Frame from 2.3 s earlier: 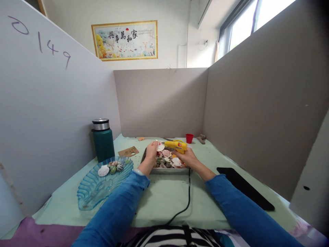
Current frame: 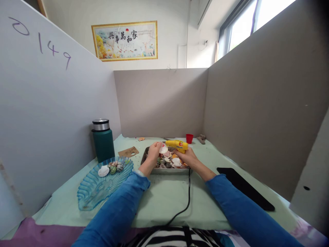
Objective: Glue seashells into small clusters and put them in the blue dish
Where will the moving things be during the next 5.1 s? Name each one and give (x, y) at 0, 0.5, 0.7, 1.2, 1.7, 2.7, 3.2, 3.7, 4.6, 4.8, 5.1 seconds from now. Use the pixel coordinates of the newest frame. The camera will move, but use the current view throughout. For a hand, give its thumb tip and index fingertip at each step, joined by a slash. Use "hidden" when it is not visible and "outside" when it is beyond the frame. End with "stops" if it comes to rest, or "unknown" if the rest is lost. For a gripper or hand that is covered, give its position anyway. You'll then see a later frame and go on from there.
yellow hot glue gun: (178, 145) (182, 142) (182, 142) (184, 140) (183, 142) hidden (181, 142) (181, 143) (178, 144) stops
white and pink seashell cluster: (163, 149) (168, 150) (169, 150) (172, 150) (171, 149) (170, 150) (172, 151) (170, 151) (163, 147) stops
left hand: (163, 142)/(162, 147) (168, 143)/(169, 147) (169, 142)/(170, 146) (173, 147)/(173, 145) (169, 142)/(169, 145) (169, 143)/(169, 147) (173, 147)/(171, 146) (172, 146)/(171, 147) (163, 141)/(162, 144) stops

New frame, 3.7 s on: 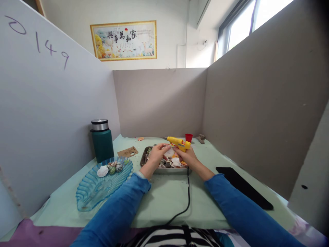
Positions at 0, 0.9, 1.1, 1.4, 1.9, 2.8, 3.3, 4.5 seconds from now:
white and pink seashell cluster: (170, 151) (162, 147) stops
left hand: (171, 146)/(170, 147) (163, 141)/(161, 144) stops

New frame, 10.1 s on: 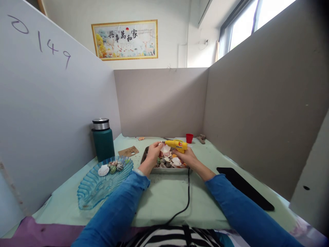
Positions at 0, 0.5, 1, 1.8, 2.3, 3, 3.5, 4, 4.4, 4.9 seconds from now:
white and pink seashell cluster: (165, 149) (163, 147) (161, 145) (161, 146) (162, 146) (163, 146) (163, 145) (161, 145) stops
left hand: (166, 142)/(164, 145) (162, 139)/(161, 145) (159, 138)/(159, 145) (159, 138)/(159, 145) (160, 138)/(160, 145) (162, 139)/(161, 145) (161, 139)/(161, 145) (159, 138)/(159, 145) stops

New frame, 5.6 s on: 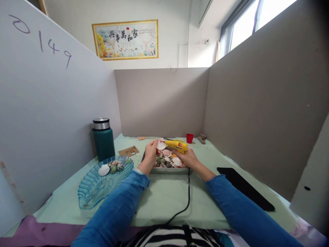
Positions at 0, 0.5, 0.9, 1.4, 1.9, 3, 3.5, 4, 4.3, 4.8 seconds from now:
white and pink seashell cluster: (161, 145) (161, 145) (162, 145) (163, 144) (164, 146) (164, 146) (164, 147) (165, 148) stops
left hand: (159, 138)/(159, 144) (159, 137)/(160, 143) (162, 138)/(162, 144) (164, 143)/(163, 142) (165, 144)/(165, 142) (165, 144)/(165, 143) (164, 140)/(164, 144) stops

